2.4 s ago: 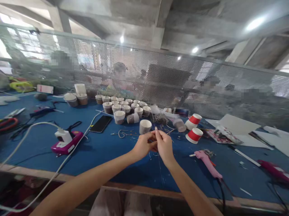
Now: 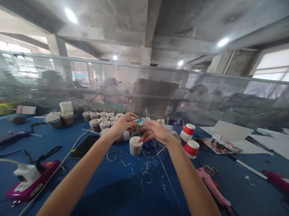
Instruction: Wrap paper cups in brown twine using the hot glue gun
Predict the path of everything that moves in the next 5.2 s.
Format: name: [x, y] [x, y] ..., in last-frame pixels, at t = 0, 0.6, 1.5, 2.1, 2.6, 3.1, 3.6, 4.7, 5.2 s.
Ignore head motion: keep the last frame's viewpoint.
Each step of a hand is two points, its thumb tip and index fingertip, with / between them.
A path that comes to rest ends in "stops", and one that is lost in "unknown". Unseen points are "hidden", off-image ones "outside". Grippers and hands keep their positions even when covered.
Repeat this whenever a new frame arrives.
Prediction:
strand of twine: [148, 125] [145, 129] [137, 127] [134, 123] [135, 123] [135, 123] [135, 123] [133, 124] [134, 119]
left hand: [138, 122]/[137, 118] [131, 142]/[138, 135] [132, 133]/[140, 113] [127, 137]/[138, 110] [127, 137]/[138, 111] [127, 136]/[138, 112] [126, 135]/[138, 112] [125, 135]/[137, 113] [129, 136]/[138, 112]
right hand: [143, 121]/[141, 126] [149, 117]/[149, 126] [155, 123]/[161, 128] [151, 129]/[159, 132] [151, 130]/[158, 133] [152, 131]/[159, 134] [152, 132]/[159, 135] [152, 132]/[161, 135] [152, 124]/[160, 128]

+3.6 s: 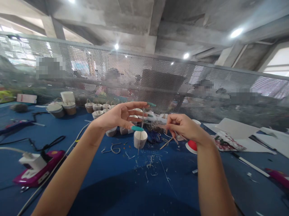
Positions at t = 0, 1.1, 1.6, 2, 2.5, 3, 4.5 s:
strand of twine: [144, 116] [142, 117] [143, 111] [155, 97] [144, 107] [136, 118] [135, 122]
left hand: [136, 129]/[148, 104] [134, 129]/[147, 105] [138, 129]/[149, 104] [129, 149]/[151, 121] [143, 114]/[143, 108] [144, 111]/[145, 114] [141, 116]/[142, 118]
right hand: [162, 126]/[169, 130] [162, 126]/[170, 130] [162, 118]/[170, 123] [169, 108]/[176, 116] [159, 113]/[164, 118] [153, 117]/[157, 119] [154, 117]/[156, 121]

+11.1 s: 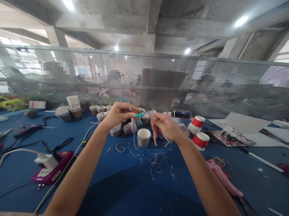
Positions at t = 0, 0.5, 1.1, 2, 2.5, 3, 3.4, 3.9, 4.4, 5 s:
strand of twine: [134, 122] [133, 122] [134, 122] [136, 123] [135, 123] [135, 123] [136, 122] [134, 123] [133, 123] [135, 143]
left hand: [139, 116]/[140, 111] [139, 115]/[140, 111] [140, 115]/[142, 110] [140, 114]/[141, 109] [138, 114]/[139, 110] [139, 115]/[140, 109] [140, 115]/[140, 106] [140, 111]/[138, 102] [140, 111]/[138, 99] [140, 128]/[136, 122]
right hand: [149, 117]/[153, 128] [147, 119]/[154, 123] [149, 116]/[152, 122] [151, 113]/[153, 125] [149, 120]/[153, 121] [151, 115]/[153, 120] [151, 115]/[151, 121] [147, 117]/[150, 125] [146, 117]/[149, 126] [157, 134]/[159, 139]

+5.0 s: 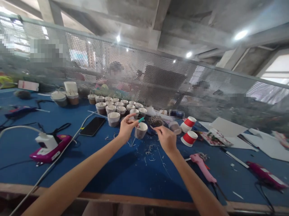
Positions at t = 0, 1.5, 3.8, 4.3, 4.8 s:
left hand: [141, 120]/[137, 114] [138, 127]/[134, 121] [136, 125]/[132, 121] stops
right hand: [155, 127]/[156, 131] [153, 134]/[152, 138] unknown

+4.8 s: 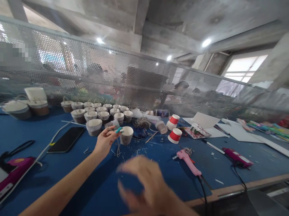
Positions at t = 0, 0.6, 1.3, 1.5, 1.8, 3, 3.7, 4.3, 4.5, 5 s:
strand of twine: [119, 142] [124, 149] [120, 143] stops
left hand: [118, 131]/[115, 127] [127, 138]/[122, 133] [119, 132]/[116, 129] [120, 133]/[117, 131] [121, 134]/[118, 131] [121, 133]/[116, 130] stops
right hand: [126, 177]/[124, 161] [142, 143]/[141, 145] [135, 139]/[135, 140] [135, 140]/[136, 140] [137, 138]/[138, 142] [135, 140]/[138, 142] [136, 139]/[137, 142] [134, 141]/[136, 142] [136, 139]/[138, 143] [137, 138]/[137, 143]

